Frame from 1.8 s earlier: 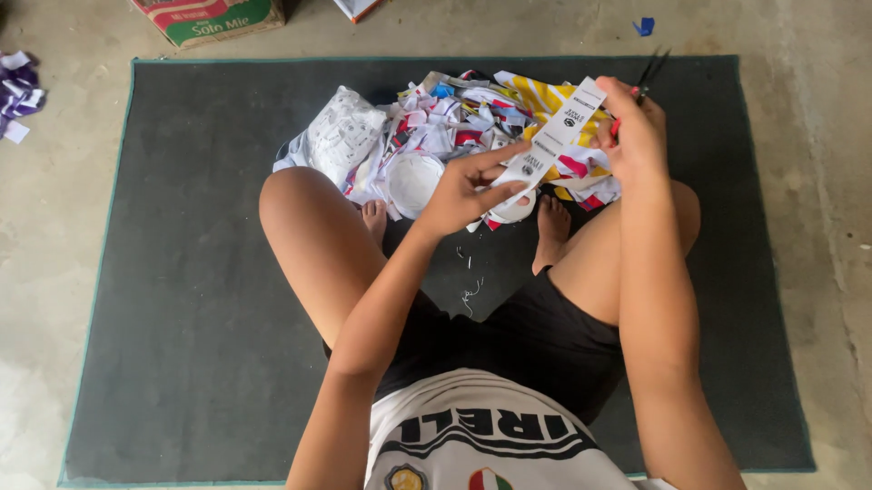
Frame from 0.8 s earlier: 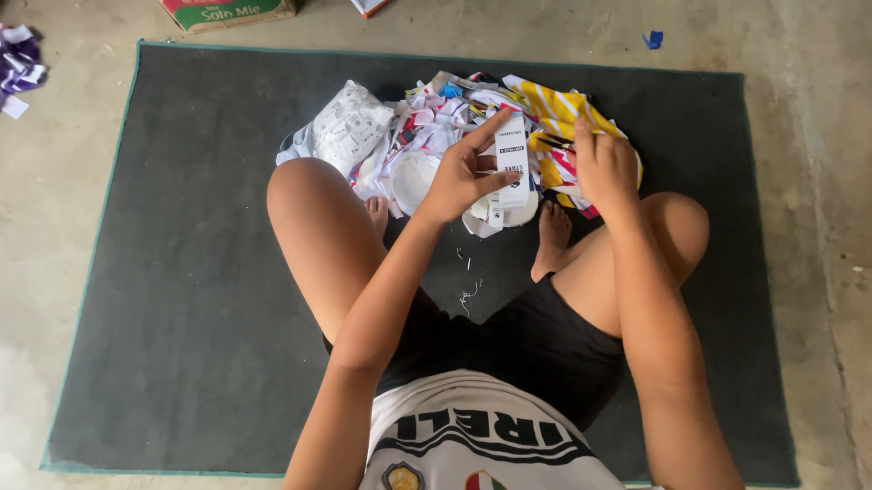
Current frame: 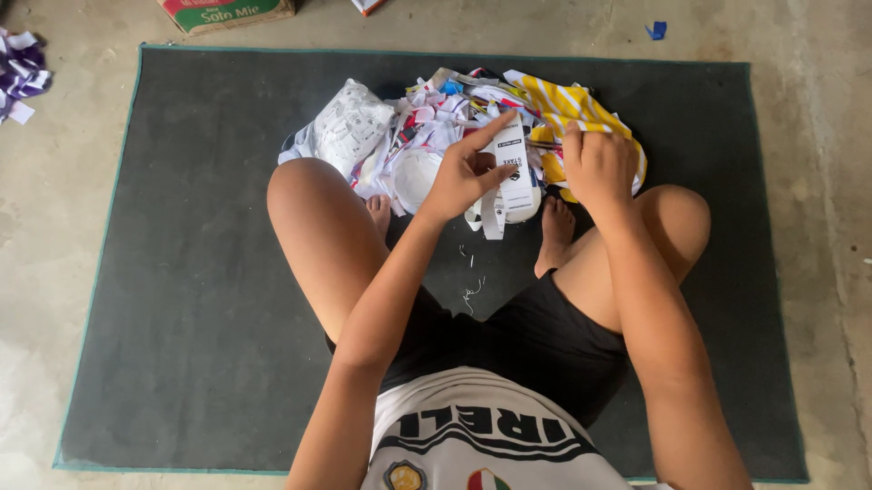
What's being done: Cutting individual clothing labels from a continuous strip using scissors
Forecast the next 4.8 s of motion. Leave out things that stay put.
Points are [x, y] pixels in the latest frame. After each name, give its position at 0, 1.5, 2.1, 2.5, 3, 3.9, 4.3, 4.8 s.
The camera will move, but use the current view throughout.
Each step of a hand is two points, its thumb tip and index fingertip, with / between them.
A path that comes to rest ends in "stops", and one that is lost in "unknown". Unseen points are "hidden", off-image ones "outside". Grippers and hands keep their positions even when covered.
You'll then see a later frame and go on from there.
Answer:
thread snip scissors: [550, 144] [536, 158] [537, 157] [539, 157] [539, 155] [536, 156] [535, 157] [539, 150]
left hand: [511, 168]/[510, 110] [523, 180]/[527, 132] [522, 180]/[526, 129] [521, 178]/[524, 126] [523, 177]/[526, 122] [521, 179]/[524, 126] [521, 179]/[525, 128] [526, 182]/[531, 131]
right hand: [574, 125]/[583, 154] [552, 128]/[561, 169] [554, 130]/[561, 166] [560, 127]/[567, 166] [558, 127]/[566, 165] [557, 128]/[562, 165] [556, 130]/[562, 165] [548, 133]/[557, 165]

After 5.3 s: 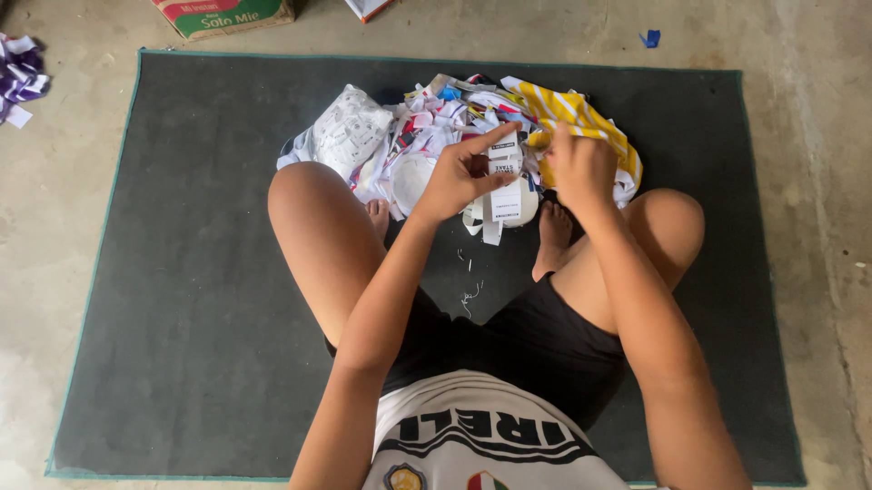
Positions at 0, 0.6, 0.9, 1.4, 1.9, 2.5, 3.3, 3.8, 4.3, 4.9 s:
thread snip scissors: [541, 150] [602, 119] [639, 114] [604, 131] [739, 95] [634, 121] [612, 118] [641, 105] [598, 129] [552, 154]
white printed label strip: [504, 170] [529, 151] [540, 146] [538, 146] [612, 148] [577, 173] [553, 177] [566, 188] [513, 191] [496, 154]
single white clothing label: hidden [521, 216] [518, 227] [514, 232] [471, 256] hidden hidden hidden hidden hidden
left hand: [514, 178]/[514, 121] [531, 202]/[542, 154] [533, 220]/[552, 175] [529, 218]/[548, 173] [487, 244]/[509, 226] [428, 186]/[422, 174] [538, 208]/[536, 142] [540, 237]/[565, 209] [508, 160]/[510, 137] [493, 156]/[479, 120]
right hand: [554, 132]/[557, 149] [570, 131]/[549, 111] [595, 115]/[581, 108] [576, 112]/[548, 110] [714, 78]/[680, 69] [588, 134]/[582, 118] [569, 146]/[553, 124] [594, 117]/[587, 101] [543, 173]/[553, 161] [539, 166]/[544, 162]

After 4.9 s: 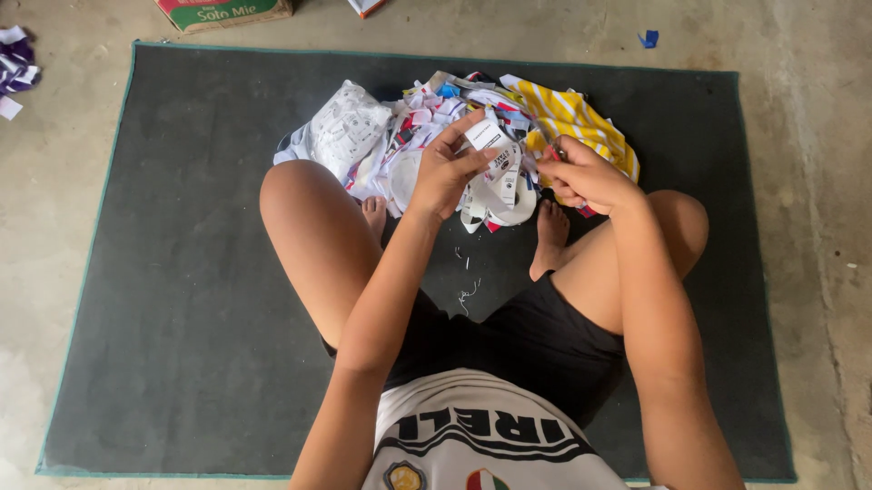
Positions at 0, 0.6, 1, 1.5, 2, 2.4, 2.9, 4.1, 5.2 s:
thread snip scissors: [552, 154] [557, 144] [552, 145] [567, 142] [547, 154] [547, 155] [536, 161] stops
white printed label strip: [496, 152] [496, 164] [495, 159] [502, 158] [513, 166] stops
left hand: [494, 155]/[479, 119] [483, 142]/[478, 116] [484, 140]/[482, 121] [516, 172]/[505, 125] [527, 188]/[524, 136] [527, 186]/[522, 132] [530, 188]/[527, 134] stops
right hand: [539, 165]/[544, 161] [549, 153]/[545, 153] [555, 157]/[551, 160] [546, 141]/[558, 134] [553, 150]/[560, 163] [557, 153]/[563, 160] [547, 159]/[554, 163] stops

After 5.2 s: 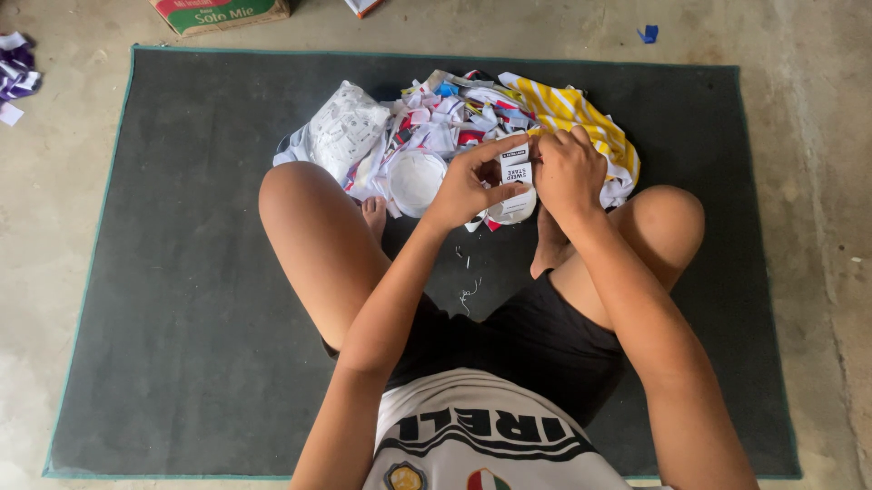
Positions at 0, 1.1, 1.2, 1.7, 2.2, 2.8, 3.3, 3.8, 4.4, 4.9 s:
thread snip scissors: [534, 161] [571, 137] [557, 145] [589, 131] [561, 149] [685, 115] hidden hidden [611, 124] [638, 101]
white printed label strip: [515, 169] [507, 153] [514, 159] [529, 169] [514, 168] [565, 136] [657, 69] [576, 61] [569, 101] [577, 138]
single white clothing label: hidden [512, 184] [516, 188] [448, 169] hidden hidden hidden hidden hidden hidden
left hand: [526, 191]/[524, 137] [521, 184]/[516, 128] [524, 190]/[522, 137] [455, 178]/[451, 153] [482, 146]/[480, 157] [495, 152]/[496, 146] [499, 161]/[498, 151] [505, 114]/[535, 137] [569, 89]/[575, 94] [593, 169]/[577, 179]
right hand: [543, 151]/[548, 161] [536, 128]/[539, 147] [526, 150]/[529, 157] [548, 133]/[552, 138] [525, 164]/[525, 166] [638, 102]/[643, 106] outside/[795, 7] [705, 8]/[745, 15] [598, 80]/[592, 107] [562, 86]/[554, 106]

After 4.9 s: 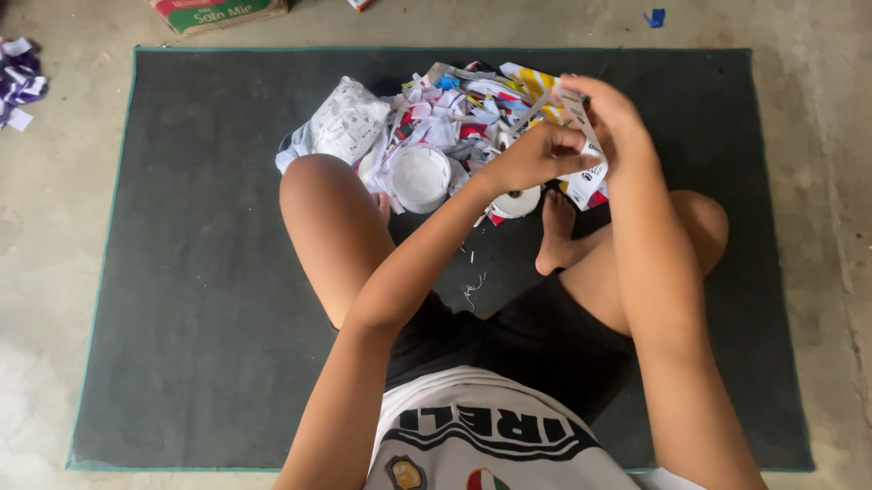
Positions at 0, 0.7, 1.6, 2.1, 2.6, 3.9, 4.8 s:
thread snip scissors: [643, 90] [689, 51] [648, 64] [672, 69] [648, 84] [677, 63] [682, 63]
white printed label strip: [579, 129] [626, 92] [608, 114] [613, 120] [574, 132] [634, 113] [623, 132]
left hand: [596, 162]/[579, 173] [552, 103]/[560, 129] [624, 114]/[610, 130] [571, 64]/[584, 104] [613, 63]/[590, 91] [627, 141]/[624, 155] [637, 114]/[635, 124]
right hand: [564, 75]/[556, 97] [637, 51]/[647, 50] [616, 48]/[594, 83] [616, 80]/[620, 87] [647, 43]/[621, 84] [632, 53]/[626, 88] [655, 47]/[634, 90]

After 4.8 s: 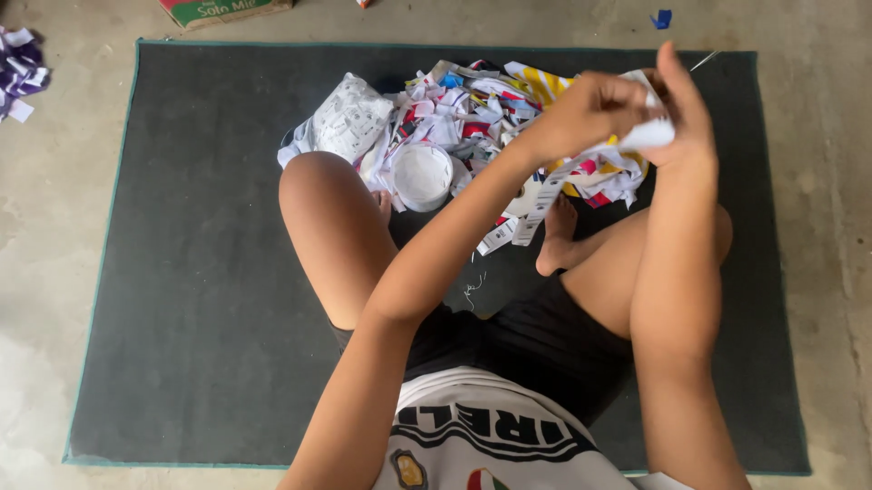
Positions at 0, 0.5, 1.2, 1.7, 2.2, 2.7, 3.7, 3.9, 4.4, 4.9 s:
thread snip scissors: [695, 68] [698, 112] [740, 81] [693, 106] [701, 97] [656, 78] [659, 86] [664, 87] [584, 106] hidden
white printed label strip: [634, 136] [617, 120] [642, 142] [627, 116] [641, 129] [591, 152] [565, 151] [578, 130] [512, 157] [517, 161]
left hand: [649, 118]/[647, 128] [598, 57]/[591, 84] [643, 100]/[638, 144] [666, 15]/[652, 50] [675, 37]/[690, 42] [577, 196]/[582, 202] [566, 187]/[574, 195] [554, 170]/[546, 138] [518, 129]/[536, 129] [488, 102]/[516, 122]
right hand: [668, 50]/[646, 93] [639, 130]/[644, 136] [688, 77]/[693, 80] [669, 91]/[643, 127] [700, 117]/[614, 122] [604, 83]/[583, 92] [615, 72]/[610, 75] [606, 75]/[611, 92] [552, 99]/[544, 118] [521, 166]/[524, 163]

